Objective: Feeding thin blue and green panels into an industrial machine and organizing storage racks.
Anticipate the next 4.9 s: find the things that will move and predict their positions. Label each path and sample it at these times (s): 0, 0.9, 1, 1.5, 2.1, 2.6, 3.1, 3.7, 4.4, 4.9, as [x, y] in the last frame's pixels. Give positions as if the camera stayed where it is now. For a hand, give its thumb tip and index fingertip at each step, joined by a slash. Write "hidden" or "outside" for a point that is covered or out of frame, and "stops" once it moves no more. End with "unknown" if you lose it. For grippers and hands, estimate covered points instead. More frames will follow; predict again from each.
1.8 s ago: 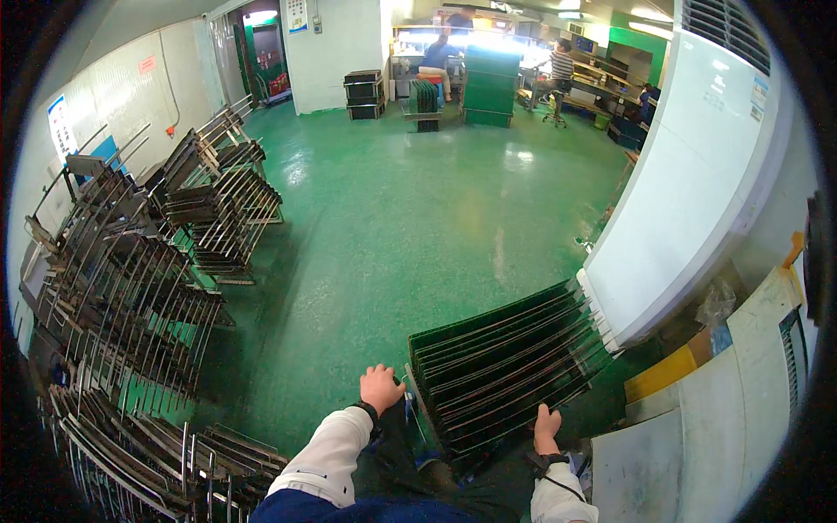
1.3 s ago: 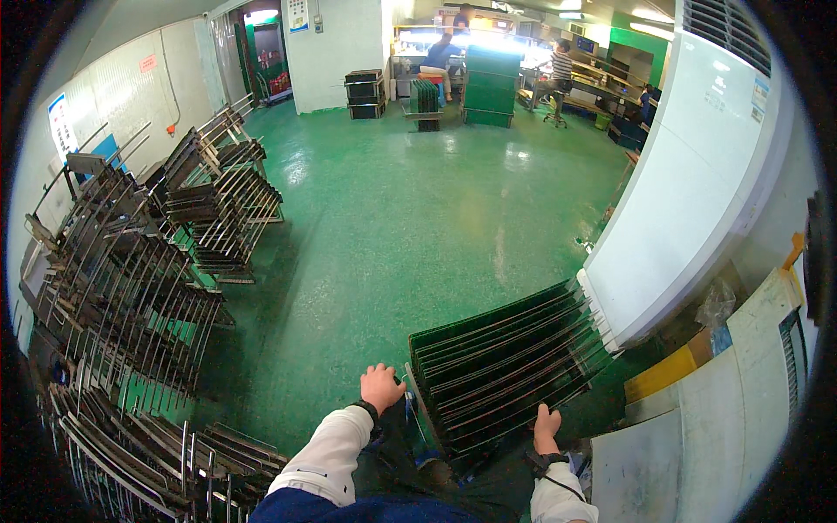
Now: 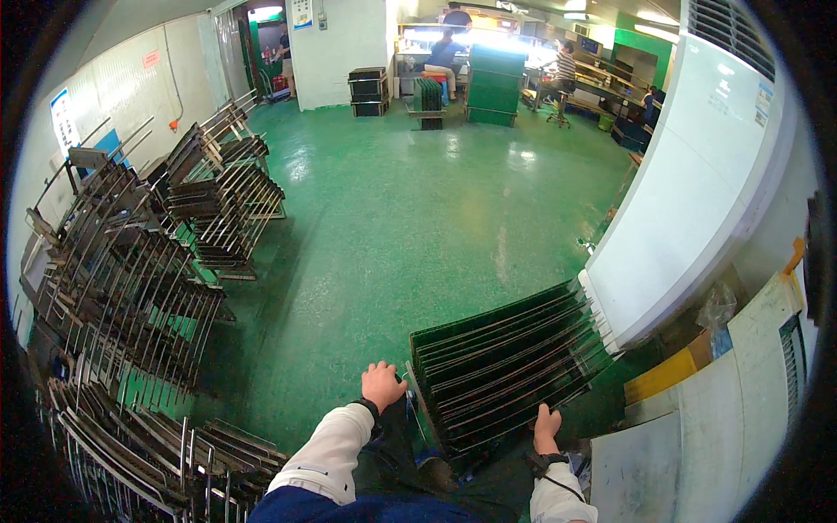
left hand: [406, 382]/[393, 372] [404, 382]/[391, 372] [408, 382]/[395, 372] [431, 284]/[452, 299] unknown

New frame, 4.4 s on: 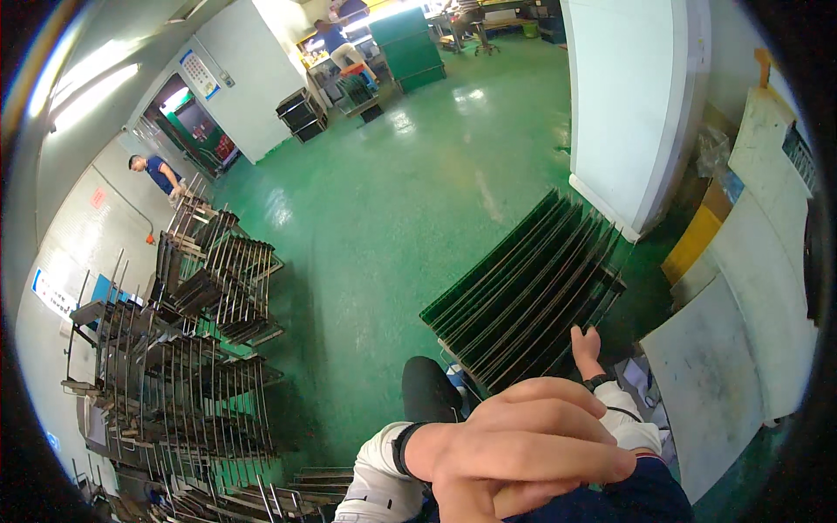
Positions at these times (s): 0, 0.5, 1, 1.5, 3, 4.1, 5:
left hand: [553, 507]/[576, 508] [516, 508]/[525, 499] [559, 511]/outside outside [541, 449]/[555, 478] [569, 473]/[572, 460] [523, 513]/[576, 448]

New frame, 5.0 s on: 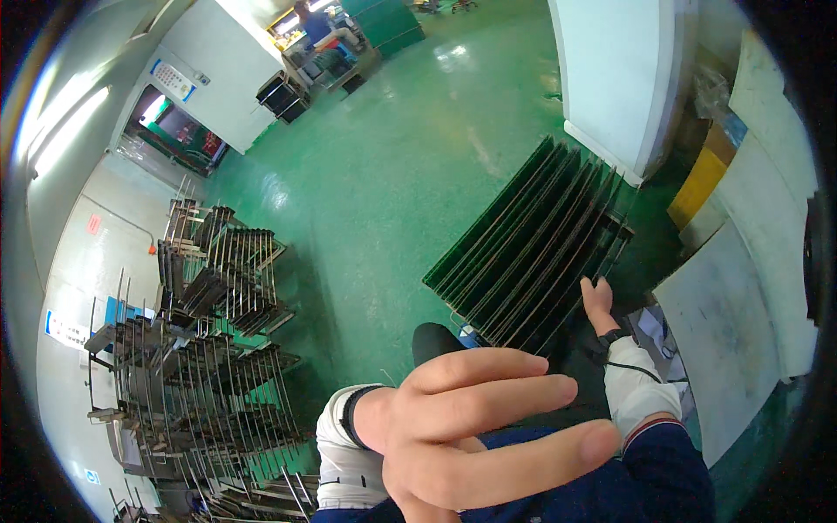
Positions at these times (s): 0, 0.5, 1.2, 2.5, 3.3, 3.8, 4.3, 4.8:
green circuit board panel: [581, 293] [581, 293] [580, 296] [571, 295] [781, 242] hidden hidden hidden
left hand: outside/[572, 452] outside/[577, 469] [421, 290]/[414, 278] [434, 289]/[423, 298] [434, 306]/[434, 313] [428, 313]/[432, 324] [435, 320]/[445, 327] [442, 317]/[452, 325]

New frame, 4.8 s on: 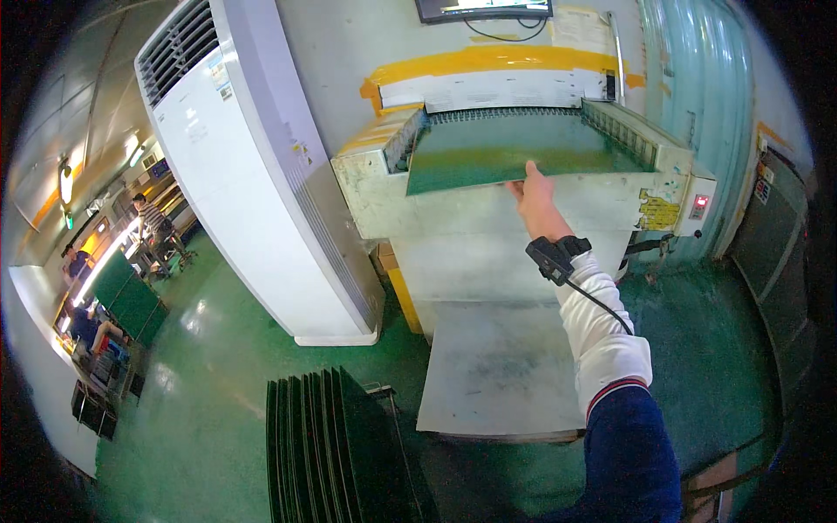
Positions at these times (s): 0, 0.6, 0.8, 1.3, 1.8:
green circuit board panel: [513, 149] [505, 140] stops
right hand: [527, 162]/[523, 167] [496, 163]/[490, 172] [487, 162]/[496, 158] [484, 170]/[499, 148] [484, 182]/[501, 152]

